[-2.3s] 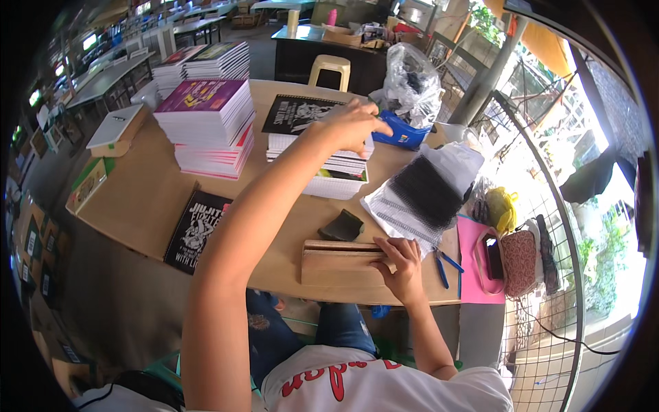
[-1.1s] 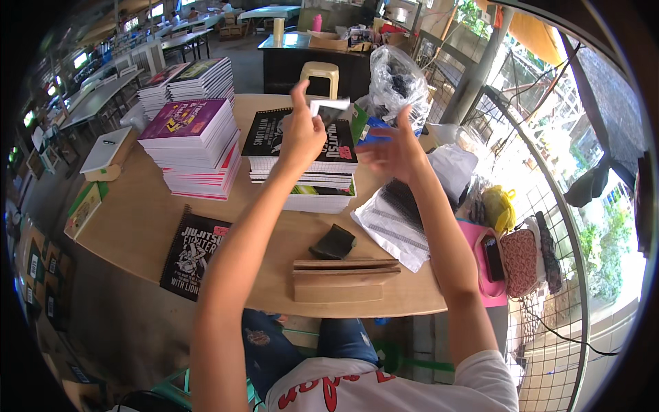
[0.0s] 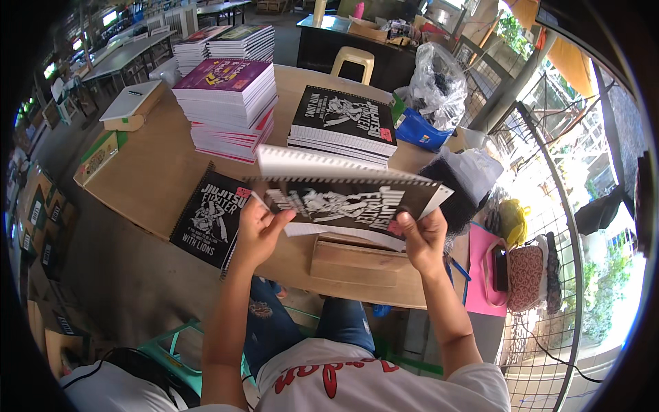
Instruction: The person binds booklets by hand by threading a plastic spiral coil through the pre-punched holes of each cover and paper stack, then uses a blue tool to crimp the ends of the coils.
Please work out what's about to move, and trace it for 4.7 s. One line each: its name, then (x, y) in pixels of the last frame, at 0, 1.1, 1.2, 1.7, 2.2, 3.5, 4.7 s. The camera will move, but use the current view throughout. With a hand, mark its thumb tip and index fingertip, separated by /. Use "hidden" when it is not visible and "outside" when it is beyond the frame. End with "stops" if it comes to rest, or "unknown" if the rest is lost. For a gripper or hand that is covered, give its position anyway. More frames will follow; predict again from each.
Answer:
black Jiujitsu Fighter booklet: (345, 202) (367, 228) (364, 233) (394, 207) (393, 70) (352, 236) (343, 236)
left hand: (290, 211)/(283, 185) (314, 254)/(305, 231) (313, 256)/(306, 231) (336, 233)/(333, 196) (342, 94)/(315, 40) (314, 247)/(299, 221) (396, 252)/(403, 245)
right hand: (399, 215)/(400, 200) (411, 237)/(417, 227) (406, 242)/(408, 233) (440, 227)/(445, 207) (436, 91)/(436, 84) (388, 247)/(394, 236) (427, 240)/(424, 229)

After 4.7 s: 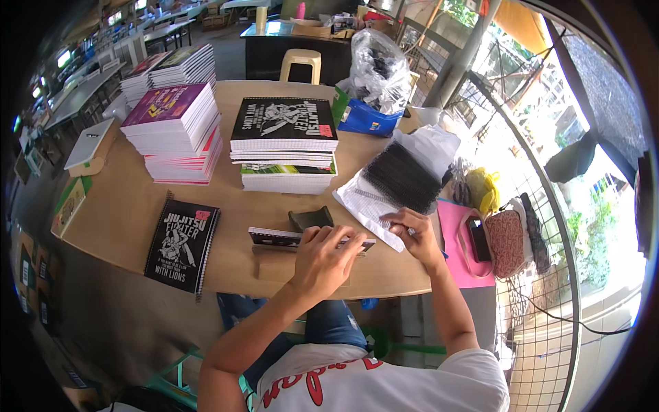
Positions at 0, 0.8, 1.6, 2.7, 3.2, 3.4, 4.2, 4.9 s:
black Jiujitsu Fighter booklet: (299, 240) (298, 243) (298, 243) (305, 246) (313, 245) (315, 243) (336, 246) (345, 248)
black spiral coil: hidden (403, 246) (408, 245) (387, 250) (386, 257) (380, 253) (361, 249) (354, 246)
dark green rubber pad: (311, 218) (311, 218) (311, 218) (377, 226) (362, 223) (357, 220) (347, 230) (335, 224)
slotted wooden holder: (293, 262) (293, 262) (293, 262) (293, 262) (293, 262) (293, 262) (326, 267) (309, 268)
left hand: (357, 246)/(362, 238) (359, 248)/(360, 246) (358, 249)/(358, 245) (352, 257)/(339, 249) (351, 259)/(337, 241) (353, 257)/(340, 231) (340, 250)/(309, 229) (339, 252)/(306, 220)
right hand: (390, 227)/(384, 217) (380, 254)/(374, 246) (365, 256)/(369, 241) (415, 228)/(373, 232) (371, 250)/(360, 239) (367, 248)/(356, 236) (363, 235)/(346, 232) (357, 218)/(337, 229)

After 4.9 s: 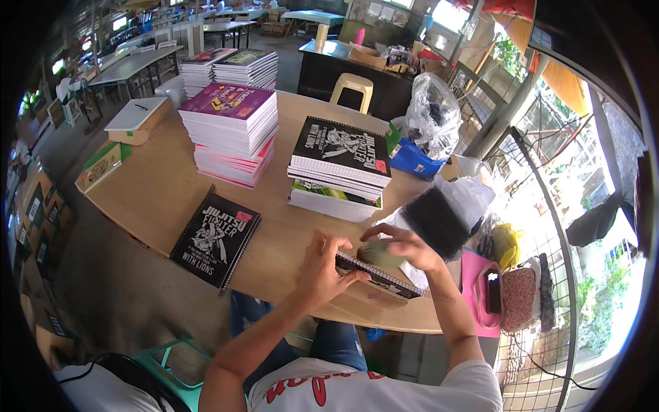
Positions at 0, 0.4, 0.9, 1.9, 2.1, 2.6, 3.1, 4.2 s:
black Jiujitsu Fighter booklet: (377, 276) (371, 275) (371, 271) (371, 274) (374, 275) (378, 272) (265, 210) (223, 223)
black spiral coil: (389, 276) (381, 273) (378, 271) (377, 272) (380, 272) (382, 270) (276, 204) (243, 259)
dark green rubber pad: (379, 253) (368, 247) (356, 243) (349, 239) stops
blue-handled pliers: hidden hidden hidden (378, 244) (360, 212) (368, 246) (457, 285) (437, 294)
left hand: (370, 279)/(347, 243) (333, 258)/(329, 245) (335, 253)/(319, 226) (337, 257)/(333, 245) (340, 259)/(336, 246) (346, 258)/(341, 246) (237, 121)/(242, 130) (306, 130)/(290, 135)
right hand: (397, 252)/(374, 257) (371, 248)/(365, 250) (360, 239)/(349, 242) (379, 245)/(374, 224) (366, 242)/(356, 231) (364, 256)/(367, 232) (449, 287)/(458, 276) (393, 290)/(398, 270)

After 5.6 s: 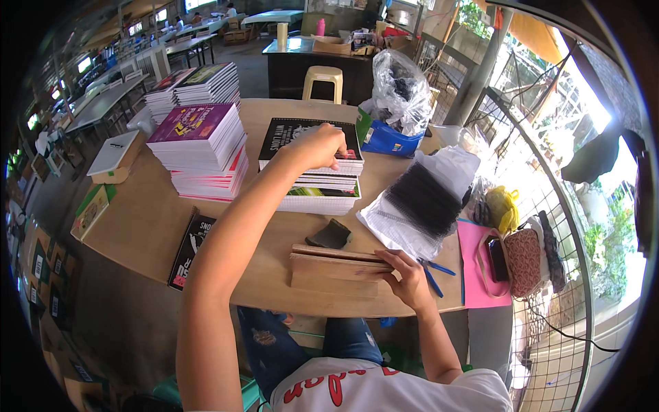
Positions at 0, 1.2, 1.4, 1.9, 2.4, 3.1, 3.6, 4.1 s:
black Jiujitsu Fighter booklet: (307, 140) (315, 141) (316, 142) (330, 141) (321, 123) (308, 238) (332, 255) (347, 249)
left hand: (335, 170)/(345, 153) (337, 157)/(352, 148) (330, 157)/(342, 152) (330, 147)/(320, 144) (316, 162)/(332, 129) (279, 254)/(261, 228) (280, 274)/(257, 246) (378, 260)/(379, 250)
right hand: (384, 276)/(380, 251) (380, 283)/(382, 252) (380, 281)/(380, 252) (394, 240)/(398, 210) (342, 123)/(342, 112) (360, 252)/(358, 241) (376, 262)/(386, 236) (402, 234)/(397, 225)

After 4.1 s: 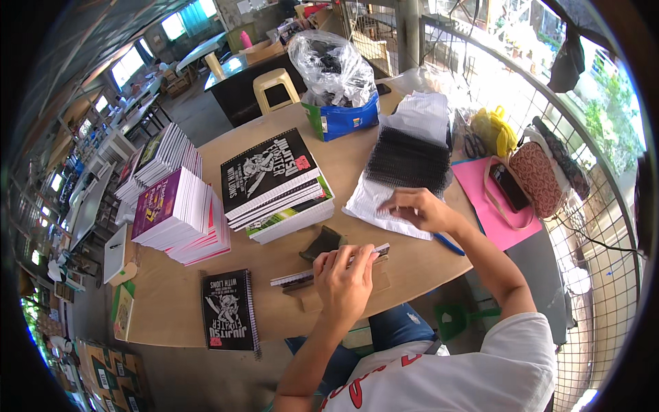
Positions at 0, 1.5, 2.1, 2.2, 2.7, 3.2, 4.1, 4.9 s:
black spiral coil: hidden (425, 236) (422, 244) (421, 241) (421, 255) (422, 237) (412, 259) (401, 260)
dark green rubber pad: (321, 244) (321, 244) (321, 244) (321, 244) (321, 244) (321, 244) (355, 232) (363, 245)
left hand: (374, 256)/(370, 246) (373, 275)/(378, 271) (374, 261)/(373, 257) (373, 262)/(370, 258) (372, 263)/(369, 260) (370, 264)/(369, 261) (378, 272)/(373, 265) (362, 271)/(339, 250)
right hand: (393, 214)/(383, 207) (405, 264)/(389, 265) (399, 258)/(397, 250) (396, 256)/(395, 247) (388, 263)/(390, 250) (382, 269)/(379, 254) (358, 244)/(352, 233) (376, 241)/(374, 237)

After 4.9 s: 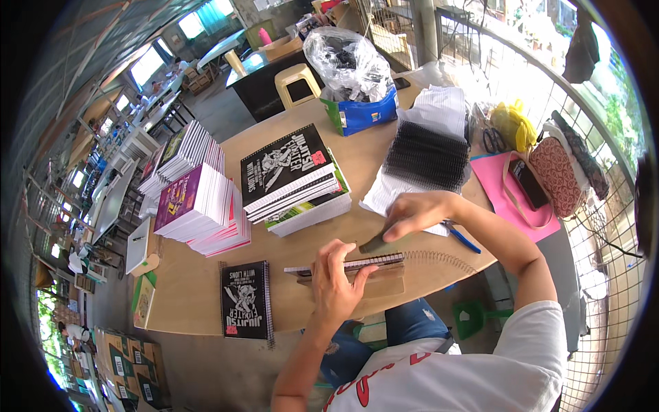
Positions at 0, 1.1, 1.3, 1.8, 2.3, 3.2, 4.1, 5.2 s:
black Jiujitsu Fighter booklet: (348, 267) (375, 257) (376, 256) (376, 258) (375, 258) (375, 255) (376, 258) (246, 299)
black spiral coil: (414, 255) (414, 247) (408, 246) (396, 251) (385, 252) (380, 251) (375, 254) (269, 301)
dark green rubber pad: (377, 240) (368, 238) (365, 240) (351, 242) (348, 236) stops
blue-handled pliers: (461, 236) (461, 236) (461, 236) (461, 236) (461, 236) (464, 225) (324, 252) (483, 230)
slotted wooden holder: (358, 282) (378, 276) stops
left hand: (375, 266)/(351, 244) (367, 262)/(335, 259) (369, 260)/(333, 253) (369, 262)/(328, 248) (326, 264)/(313, 258) (328, 261)/(319, 252) (332, 257)/(304, 236) (226, 283)/(215, 274)
right hand: (389, 236)/(390, 232) (383, 241)/(376, 236) (382, 235)/(374, 229) (360, 246)/(363, 241) (350, 244)/(345, 242) (460, 232)/(462, 210) (351, 254)/(346, 239) (437, 253)/(441, 219)

